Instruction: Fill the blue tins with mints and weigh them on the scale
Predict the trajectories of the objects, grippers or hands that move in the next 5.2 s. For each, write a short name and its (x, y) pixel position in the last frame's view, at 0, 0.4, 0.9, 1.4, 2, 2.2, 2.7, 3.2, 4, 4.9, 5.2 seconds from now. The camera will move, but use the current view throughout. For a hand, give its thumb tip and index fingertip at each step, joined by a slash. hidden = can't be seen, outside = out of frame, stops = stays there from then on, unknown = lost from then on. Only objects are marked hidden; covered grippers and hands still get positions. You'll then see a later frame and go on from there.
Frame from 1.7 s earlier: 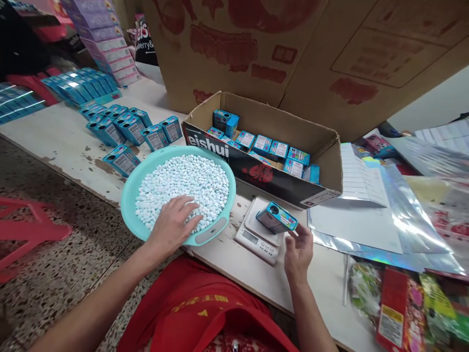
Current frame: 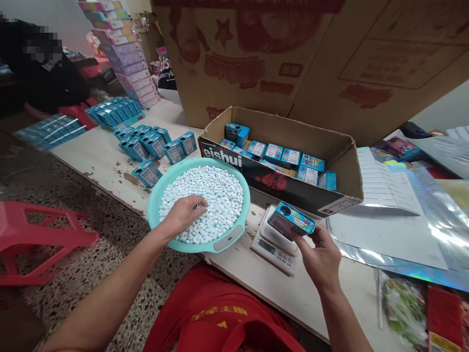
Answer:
blue mint tin: (291, 222) (255, 217) (251, 214) (211, 168) (161, 157) (163, 155) (164, 162) stops
blue mint tin: hidden hidden hidden hidden hidden (265, 165) (306, 172) (257, 206) (210, 189) (217, 187) (215, 188)
left hand: (205, 207)/(207, 208) (248, 203)/(257, 206) (232, 190)/(236, 192) (210, 172)/(207, 155) (165, 158)/(163, 153) (172, 157)/(172, 153) (189, 203)/(186, 190) (221, 197)/(215, 194) (195, 151)/(191, 156) (202, 147)/(205, 156) (202, 145)/(205, 155)
right hand: (292, 229)/(300, 223) (259, 227)/(263, 216) (256, 224)/(260, 214) (269, 212)/(281, 190) (273, 163)/(274, 152) (262, 179)/(261, 166) (297, 184)/(302, 158) (257, 201)/(259, 194) (202, 195)/(211, 187) (206, 194)/(216, 186) (203, 193)/(212, 183)

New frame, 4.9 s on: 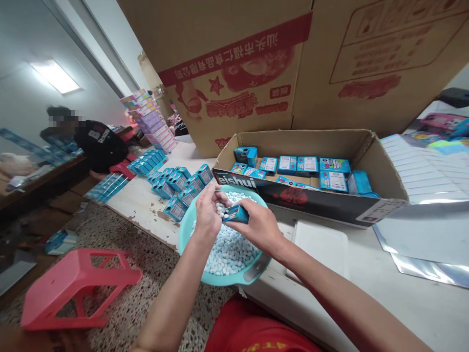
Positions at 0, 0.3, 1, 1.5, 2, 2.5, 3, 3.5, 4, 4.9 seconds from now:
blue mint tin: (236, 214) (234, 215) (251, 214) (240, 216) (235, 219) (239, 222) (237, 222) (236, 220) (307, 234) (330, 241)
right hand: (227, 223)/(235, 213) (224, 222)/(231, 211) (244, 214)/(252, 203) (232, 222)/(238, 211) (227, 226)/(234, 214) (230, 227)/(238, 217) (230, 228)/(235, 217) (229, 224)/(234, 214) (301, 237)/(312, 224) (388, 251)/(391, 251)

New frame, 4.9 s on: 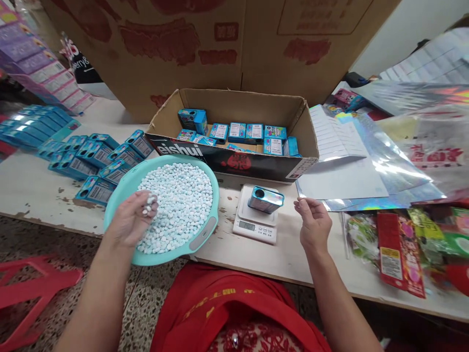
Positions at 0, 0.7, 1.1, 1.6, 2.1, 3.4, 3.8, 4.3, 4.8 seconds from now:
blue mint tin: (265, 200) (261, 199) (226, 202) (230, 200) (266, 201) stops
left hand: (154, 195)/(153, 195) (160, 177)/(163, 190) (188, 143)/(200, 175) (193, 141)/(201, 164) (176, 211)/(173, 202) (168, 214)/(166, 211) (199, 196)/(200, 197) (257, 188)/(267, 189) (191, 199)/(190, 200)
right hand: (301, 200)/(303, 199) (255, 199)/(264, 189) (214, 206)/(221, 194) (224, 205)/(232, 193) (265, 202)/(273, 194) (292, 209)/(293, 207) (292, 209)/(292, 207) (304, 214)/(302, 212) (308, 209)/(310, 208)

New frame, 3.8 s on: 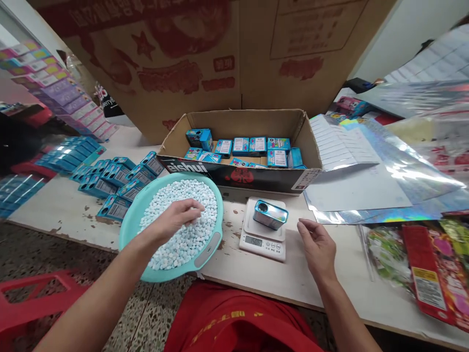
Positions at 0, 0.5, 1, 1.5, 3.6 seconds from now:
blue mint tin: (277, 157) (277, 157) (277, 157) (277, 157) (275, 130)
left hand: (202, 211)/(203, 212) (259, 201)/(270, 203) (195, 215)/(195, 215) (201, 224)/(204, 221) (166, 232)/(159, 217)
right hand: (298, 223)/(299, 221) (312, 228)/(311, 226) (317, 222)/(319, 221) (292, 227)/(293, 218) (270, 124)/(275, 128)

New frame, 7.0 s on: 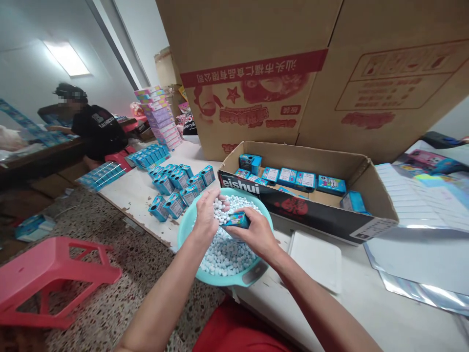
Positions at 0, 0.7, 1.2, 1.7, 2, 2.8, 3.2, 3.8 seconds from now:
blue mint tin: (237, 221) (239, 219) (246, 216) (272, 212) (257, 216) (237, 221) (241, 216) (241, 219)
left hand: (222, 187)/(219, 193) (224, 182)/(230, 195) (224, 183)/(229, 193) (241, 227)/(238, 223) (235, 218)/(229, 220) (227, 188)/(221, 193) (228, 186)/(224, 196) (233, 187)/(229, 197)
right hand: (227, 226)/(232, 215) (229, 227)/(233, 215) (239, 224)/(243, 213) (260, 212)/(268, 202) (249, 217)/(255, 207) (232, 227)/(235, 216) stops

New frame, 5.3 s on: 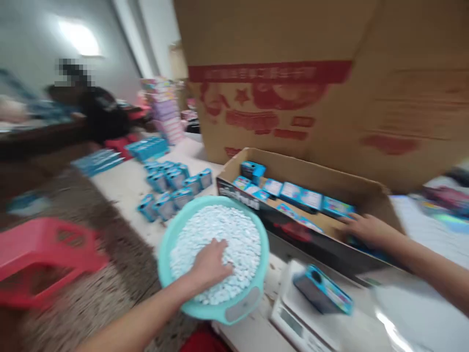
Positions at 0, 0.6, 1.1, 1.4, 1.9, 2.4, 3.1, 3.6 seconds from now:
blue mint tin: hidden hidden (299, 311) outside outside outside (225, 250) (224, 250)
left hand: (228, 265)/(224, 244) (224, 249)/(223, 247) (207, 227)/(208, 229) (205, 230)/(206, 230) (212, 226)/(214, 227) (208, 223)/(211, 225) (207, 199)/(207, 208) (213, 206)/(210, 212)

